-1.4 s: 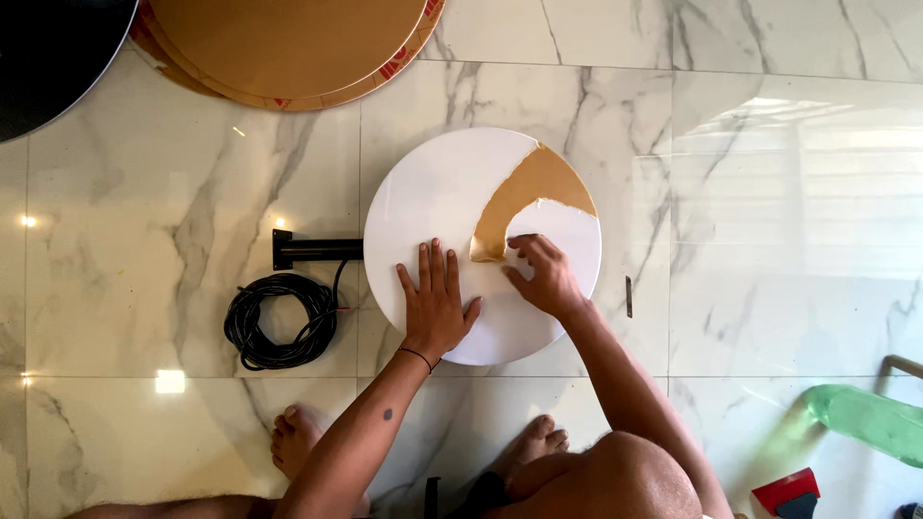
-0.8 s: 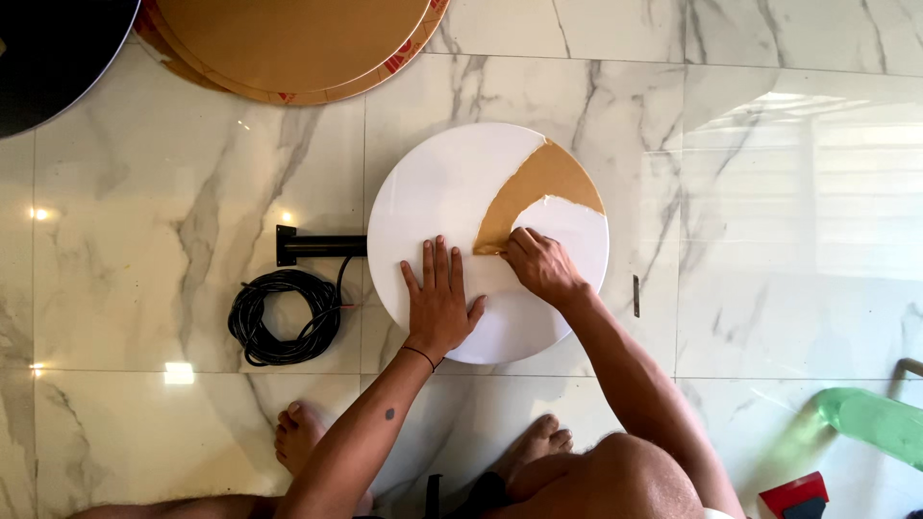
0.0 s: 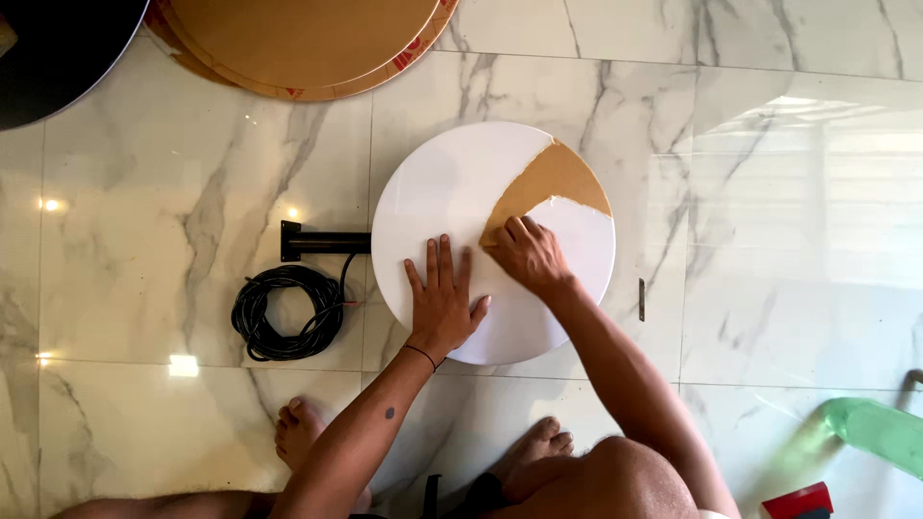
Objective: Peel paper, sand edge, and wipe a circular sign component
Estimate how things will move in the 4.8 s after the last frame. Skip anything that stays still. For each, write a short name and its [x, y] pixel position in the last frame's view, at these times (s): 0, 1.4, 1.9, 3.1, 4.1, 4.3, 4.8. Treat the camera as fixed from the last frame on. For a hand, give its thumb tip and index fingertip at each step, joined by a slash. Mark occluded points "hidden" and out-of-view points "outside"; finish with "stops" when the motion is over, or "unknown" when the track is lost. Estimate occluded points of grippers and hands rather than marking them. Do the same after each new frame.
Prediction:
brown protective paper: [549, 177] [570, 178] [582, 172] [568, 163] [611, 178] [625, 192] [647, 253]
right hand: [482, 250]/[498, 237] [616, 184]/[610, 203] [708, 201]/[682, 217] [578, 174]/[585, 173] [623, 188]/[626, 196] [636, 209]/[638, 222] [645, 270]/[644, 282]

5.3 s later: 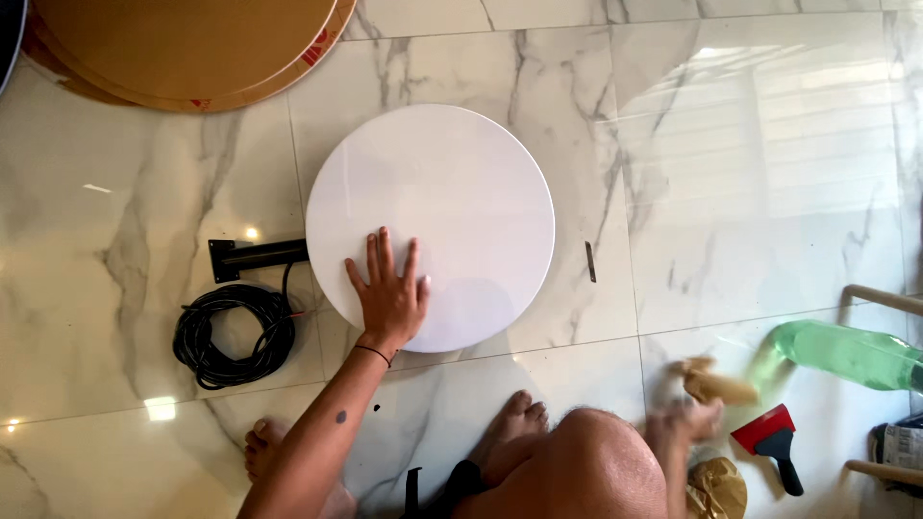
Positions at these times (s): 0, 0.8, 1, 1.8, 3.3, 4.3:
round white sign with black bracket: [430, 228] [430, 228] [431, 235] [477, 229] [474, 228] [494, 245]
thin metal blade: [590, 261] [590, 261] [590, 261] hidden [609, 242] [614, 259]
left hand: [427, 278]/[414, 241] [178, 280]/[185, 275] [215, 264]/[228, 270] [270, 264]/[277, 272] [281, 253]/[279, 260] [285, 266]/[295, 272]
right hand: [695, 381]/[697, 386] [536, 255]/[545, 236] [535, 252]/[544, 233] [585, 248]/[587, 233] [608, 244]/[606, 244] [610, 250]/[611, 255]

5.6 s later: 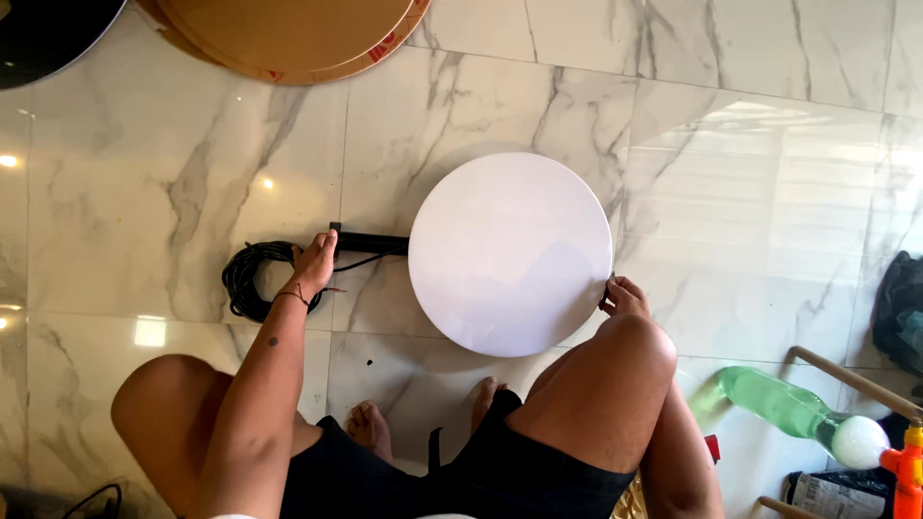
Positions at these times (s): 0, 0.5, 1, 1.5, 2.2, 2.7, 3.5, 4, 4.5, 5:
thin metal blade: [607, 293] [654, 200] [558, 185] [458, 169] hidden hidden [443, 331] [514, 364] [595, 199] [591, 193]
left hand: [334, 229]/[338, 241] [320, 219]/[306, 215] [280, 260]/[275, 234] [309, 261]/[320, 226] [313, 442]/[327, 381] [268, 489]/[292, 444] [369, 515]/[379, 464] [397, 373]/[400, 332] [423, 335]/[446, 299] [414, 341]/[446, 304]
right hand: [608, 284]/[608, 286] [651, 206]/[651, 209] [530, 162]/[526, 158] [459, 172]/[457, 174] [464, 160]/[465, 166] [425, 305]/[433, 307] [444, 335]/[451, 335] [515, 364]/[524, 367] [600, 197]/[594, 199] [600, 195]/[592, 197]

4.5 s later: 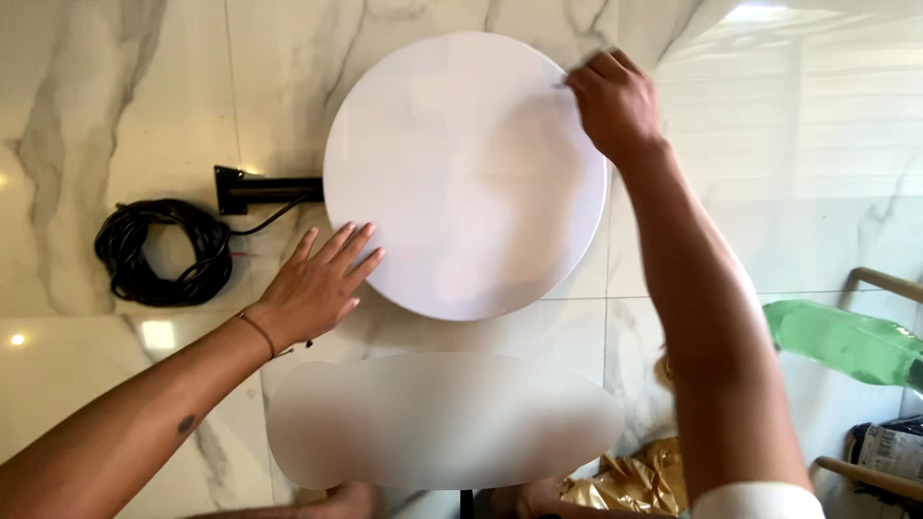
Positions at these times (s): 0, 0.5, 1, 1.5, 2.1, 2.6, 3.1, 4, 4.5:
thin metal blade: [565, 82] [561, 79] [580, 254] [482, 314] [445, 316] [448, 322] [464, 318] hidden hidden
left hand: [355, 300]/[379, 250] [349, 309]/[380, 255] [345, 311]/[379, 258] [339, 294]/[379, 255] [333, 293]/[377, 255] [334, 294]/[377, 254] [335, 298]/[377, 255] [331, 292]/[338, 227] [251, 239]/[249, 182]
right hand: [572, 79]/[565, 82] [574, 80]/[563, 86] [583, 257]/[580, 265] [495, 312]/[493, 321] [461, 321]/[453, 317] [466, 321]/[457, 319] [481, 315]/[475, 319] [558, 58]/[545, 64] [322, 170]/[328, 178]

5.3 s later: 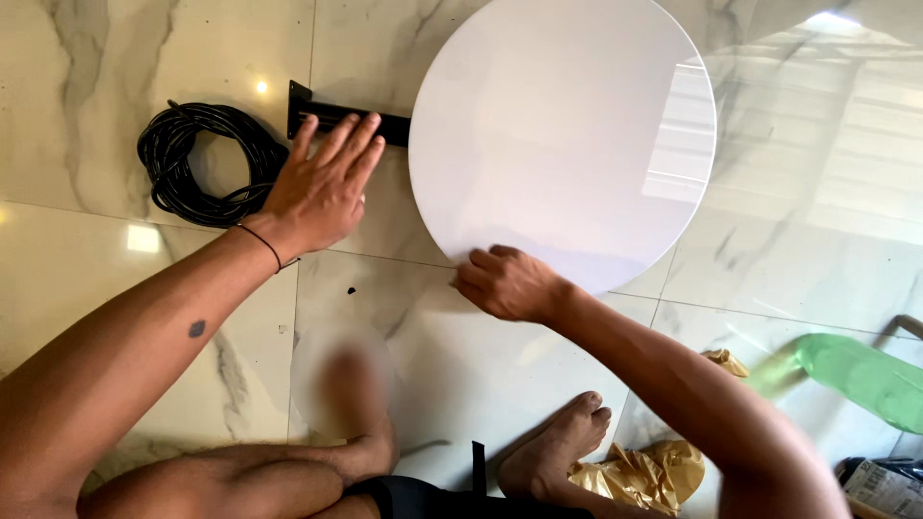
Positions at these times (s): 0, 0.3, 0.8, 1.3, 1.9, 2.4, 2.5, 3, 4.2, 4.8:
thin metal blade: [454, 281] [449, 267] hidden hidden hidden outside hidden hidden hidden hidden
left hand: [358, 195]/[380, 141] [384, 214]/[416, 172] [376, 220]/[416, 175] [379, 216]/[418, 174] [378, 212]/[416, 177] [378, 213]/[415, 177] [377, 214]/[416, 175] [376, 210]/[412, 173] [380, 208]/[418, 164] [372, 210]/[413, 167]
right hand: [459, 281]/[469, 284] [461, 269]/[472, 272] [569, 221]/[566, 229] [600, 8]/[590, 10] [517, 10]/[508, 18] outside/[481, 5] [491, 2]/[489, 10] [430, 65]/[430, 75] [450, 256]/[456, 262] [499, 276]/[502, 277]

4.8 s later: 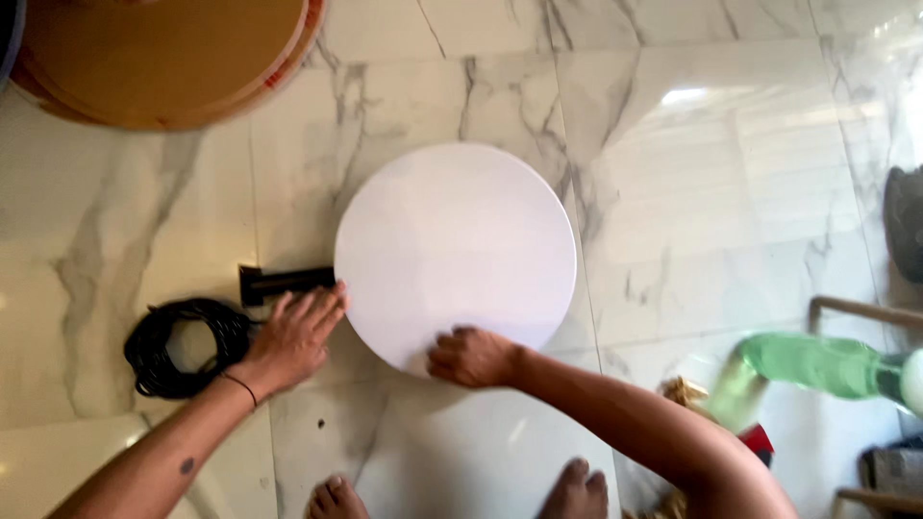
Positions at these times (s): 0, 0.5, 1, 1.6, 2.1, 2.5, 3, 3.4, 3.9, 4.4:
thin metal blade: hidden hidden [574, 195] [578, 260] [573, 312] [578, 288] [588, 284] [559, 206] [562, 205] [568, 199]
left hand: [320, 347]/[346, 303] [341, 329]/[357, 300] [483, 362]/[476, 322] [499, 375]/[476, 322] stops
right hand: [429, 369]/[435, 369] [507, 349]/[511, 354] [577, 196]/[579, 198] [583, 255]/[579, 258] [573, 313]/[568, 312] [581, 297]/[578, 296] [584, 287]/[586, 289] [563, 208]/[572, 210] [563, 206]/[565, 205] [577, 206]/[571, 199]

